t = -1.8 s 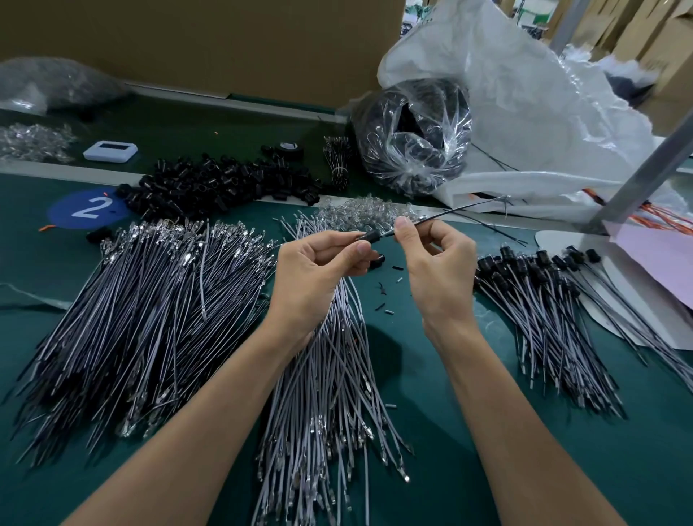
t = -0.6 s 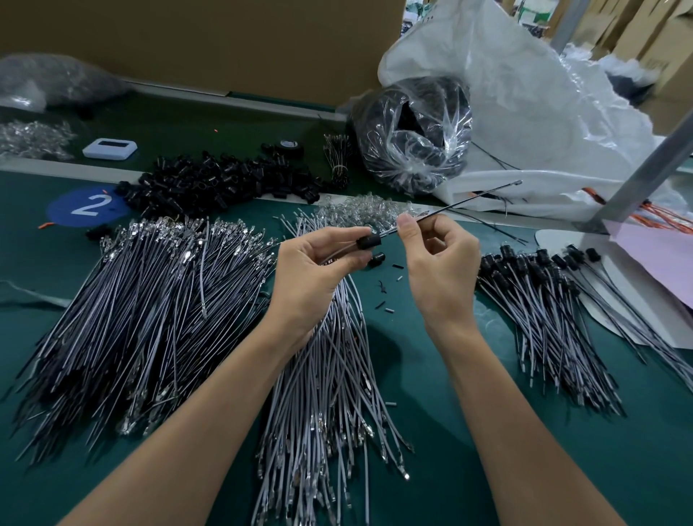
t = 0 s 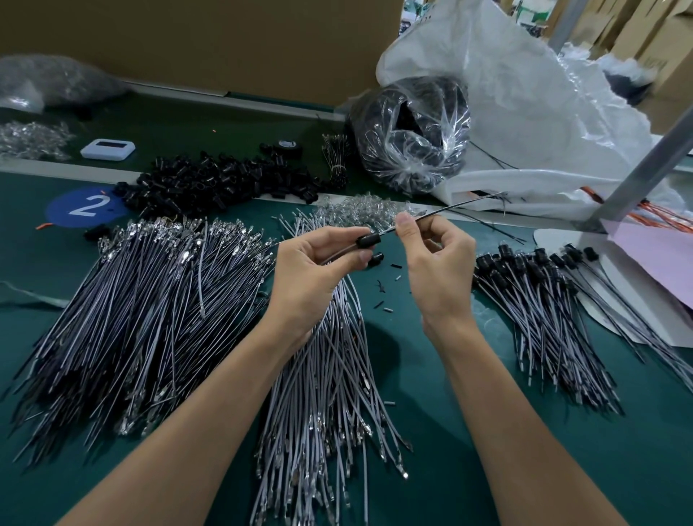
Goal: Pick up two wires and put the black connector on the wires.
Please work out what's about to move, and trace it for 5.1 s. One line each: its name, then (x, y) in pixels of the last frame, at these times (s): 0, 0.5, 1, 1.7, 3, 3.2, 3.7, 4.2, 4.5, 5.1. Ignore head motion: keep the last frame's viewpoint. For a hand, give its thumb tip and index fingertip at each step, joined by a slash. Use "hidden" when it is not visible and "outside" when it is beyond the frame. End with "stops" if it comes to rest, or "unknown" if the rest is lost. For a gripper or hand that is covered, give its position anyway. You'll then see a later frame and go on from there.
gray wire: (418, 219) (410, 221) (406, 224) (403, 228) (409, 237) (406, 236) (405, 231) (395, 230) (379, 227) (378, 226)
black wire: (447, 208) (439, 207) (435, 214) (430, 220) (441, 238) (435, 235) (440, 228) (437, 226) (445, 224) (457, 214)
left hand: (374, 258)/(371, 230) (370, 256)/(369, 231) (371, 251)/(368, 234) (373, 257)/(370, 239) (375, 259)/(371, 239) (373, 259)/(368, 235) (365, 248)/(365, 235) (366, 244)/(362, 232) (359, 241)/(360, 232) (355, 239)/(357, 232)
right hand: (399, 209)/(399, 240) (392, 214)/(392, 245) (384, 218)/(387, 245) (379, 229)/(379, 250) (374, 242)/(378, 246) (373, 241)/(372, 250) (382, 236)/(381, 244) (379, 236)/(378, 241) (388, 224)/(379, 229) (390, 224)/(390, 229)

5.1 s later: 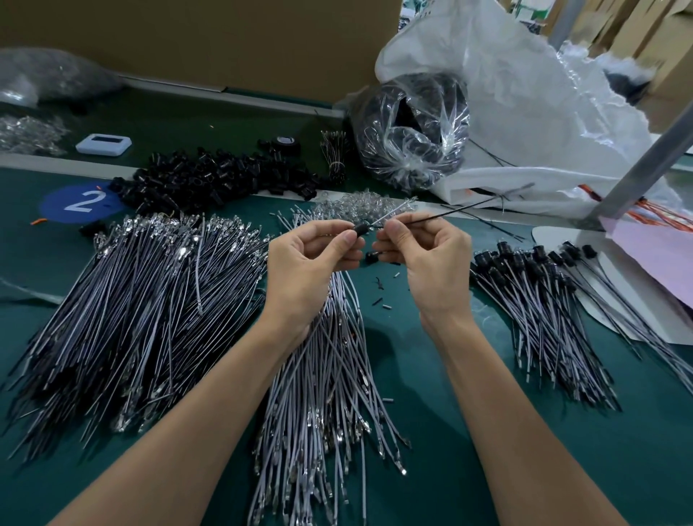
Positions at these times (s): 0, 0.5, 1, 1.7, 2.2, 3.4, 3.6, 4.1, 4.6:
black connector: (362, 229) (362, 233) (359, 232) (363, 243) (366, 254) (371, 253) (372, 254) (365, 246) (368, 251)
gray wire: (376, 222) (377, 227) (374, 224) (376, 234) (388, 241) (382, 250) (379, 253) (375, 247) (382, 252)
black wire: (455, 210) (447, 208) (440, 219) (446, 218) (453, 191) (423, 264) (422, 262) (420, 267) (423, 271)
left hand: (352, 235)/(355, 228) (357, 240)/(358, 222) (360, 241)/(357, 221) (364, 244)/(368, 240) (368, 246)/(374, 251) (374, 261)/(362, 249) (373, 257)/(361, 248) (369, 252)/(361, 242) (373, 259)/(364, 246)
right hand: (388, 220)/(388, 225) (388, 219)/(387, 225) (387, 226)/(390, 221) (383, 221)/(380, 224) (419, 201)/(443, 197) (389, 244)/(390, 253) (388, 245)/(387, 253) (388, 252)/(378, 238) (389, 250)/(388, 258)

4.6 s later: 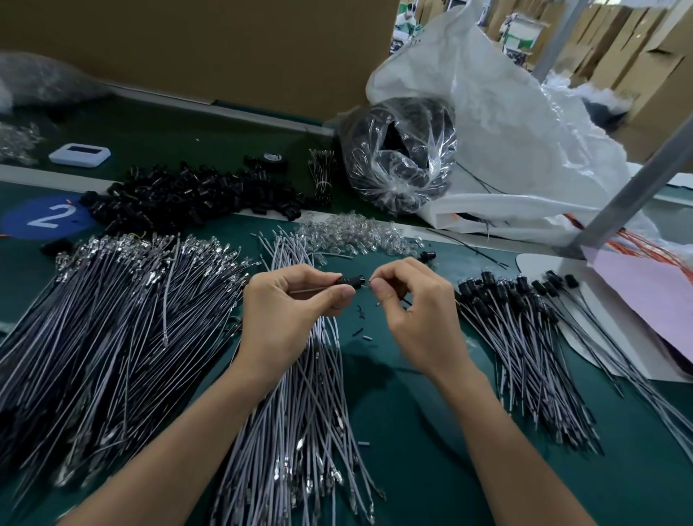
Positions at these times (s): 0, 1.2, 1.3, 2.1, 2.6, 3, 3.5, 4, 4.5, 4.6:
black connector: (351, 282) (349, 271) (350, 270) (349, 267) (362, 283) (364, 281) (366, 288) (354, 275) stops
gray wire: (366, 282) (353, 285) (354, 283) (351, 282) (348, 279) (349, 274) (353, 280) (363, 283) stops
black wire: (407, 303) (396, 316) (397, 315) (393, 318) (403, 286) (408, 278) (407, 292) (412, 272) (418, 290) (413, 289)
left hand: (356, 291)/(347, 277) (342, 277)/(363, 271) (341, 276)/(362, 271) (340, 273)/(359, 271) (356, 289)/(357, 273) (354, 284)/(360, 276) (363, 294)/(363, 287) (342, 278)/(351, 270) (338, 272)/(347, 262) (342, 273)/(348, 263)
right hand: (374, 280)/(372, 287) (363, 286)/(367, 290) (364, 285)/(368, 291) (362, 284)/(366, 290) (367, 286)/(370, 271) (371, 288)/(372, 280) (372, 290)/(373, 282) (377, 269)/(373, 253) (385, 278)/(388, 280) (382, 282)/(383, 286)

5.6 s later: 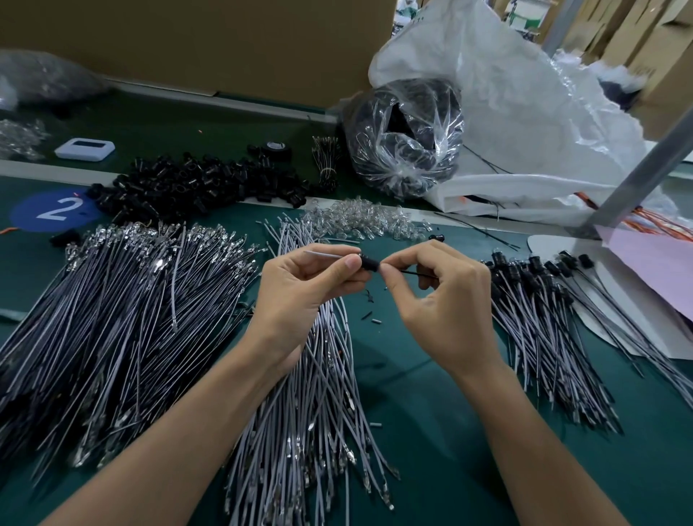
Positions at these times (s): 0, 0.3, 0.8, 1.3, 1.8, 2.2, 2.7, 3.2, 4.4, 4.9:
black connector: (368, 264) (369, 262) (364, 264) (366, 265) (369, 263) (367, 253) (368, 261) (372, 265) (373, 270) (380, 272)
gray wire: (349, 257) (341, 259) (334, 260) (335, 261) (334, 265) (341, 257) (342, 264) (344, 269) (345, 275) (352, 277)
left hand: (359, 263)/(363, 252) (360, 262)/(363, 249) (354, 259)/(359, 256) (356, 259)/(360, 257) (362, 264)/(362, 255) (366, 263)/(360, 249) (369, 267)/(358, 258) (373, 272)/(367, 256) (377, 279)/(371, 262) (382, 284)/(379, 265)
right hand: (386, 266)/(389, 270) (384, 260)/(387, 265) (383, 264)/(384, 251) (381, 265)/(383, 266) (382, 262)/(382, 264) (392, 261)/(387, 250) (389, 263)/(385, 261) (392, 258)/(388, 261) (391, 266)/(387, 265) (396, 261)/(393, 266)

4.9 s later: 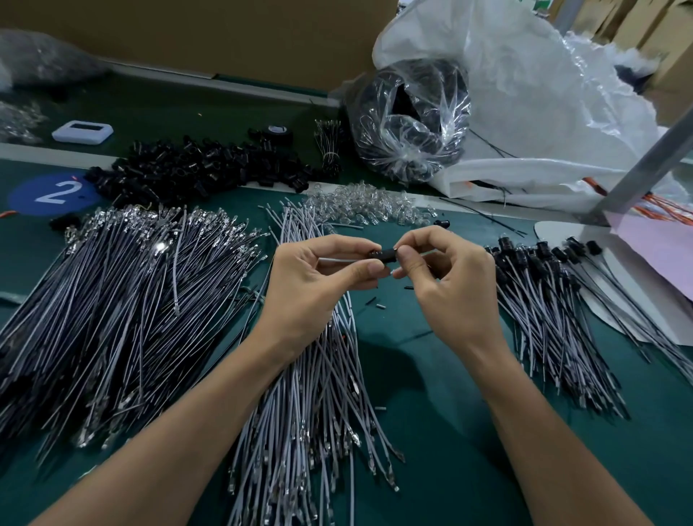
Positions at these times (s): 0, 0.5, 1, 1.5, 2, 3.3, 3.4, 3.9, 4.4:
black connector: (382, 256) (377, 257) (379, 261) (377, 256) (378, 262) (324, 223) (319, 219) (362, 242) (371, 252)
gray wire: (353, 260) (349, 261) (350, 262) (348, 261) (350, 265) (399, 233) (402, 244) (410, 284) (410, 284)
black wire: (430, 253) (427, 272) (431, 270) (429, 262) (427, 259) (460, 248) (466, 261) hidden hidden
left hand: (385, 268)/(381, 249) (380, 269)/(375, 248) (380, 272)/(378, 251) (377, 267)/(376, 245) (377, 274)/(378, 248) (320, 230)/(322, 218) (314, 227)/(318, 215) (367, 253)/(361, 228) (381, 265)/(378, 247)
right hand: (399, 246)/(396, 250) (396, 251)/(391, 258) (398, 253)/(394, 257) (396, 250)/(392, 255) (398, 256)/(393, 261) (438, 245)/(431, 253) (429, 255)/(424, 262) (384, 259)/(379, 231) (371, 264)/(366, 260)

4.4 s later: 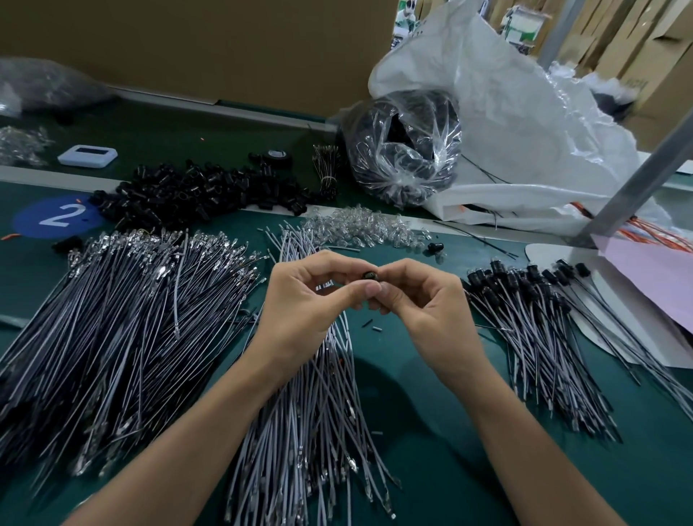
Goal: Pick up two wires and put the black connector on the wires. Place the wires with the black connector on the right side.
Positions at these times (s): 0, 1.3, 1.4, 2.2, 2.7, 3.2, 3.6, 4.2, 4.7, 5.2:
black connector: (370, 277) hidden hidden (494, 172) stops
gray wire: (407, 308) (407, 308) (407, 308) (407, 308) (407, 308) (407, 308) (407, 308) (407, 308) (388, 306) (421, 260)
black connector: hidden hidden hidden hidden hidden hidden (299, 189) (352, 268) (339, 259) (339, 254)
left hand: (380, 288)/(377, 271) (361, 264)/(354, 244) (361, 264)/(354, 245) (354, 268)/(354, 250) (353, 266)/(356, 252) (355, 266)/(357, 253) (343, 264)/(339, 241) (358, 281)/(366, 252) (343, 265)/(338, 254) (337, 263)/(336, 248)
right hand: (369, 287)/(365, 283) (535, 344)/(525, 328) (531, 342)/(516, 342) (434, 206)/(414, 204) (296, 206)/(306, 202) (295, 207)/(294, 206) (304, 187)/(306, 188) (361, 275)/(364, 264) (394, 305)/(397, 309) (417, 246)/(412, 242)

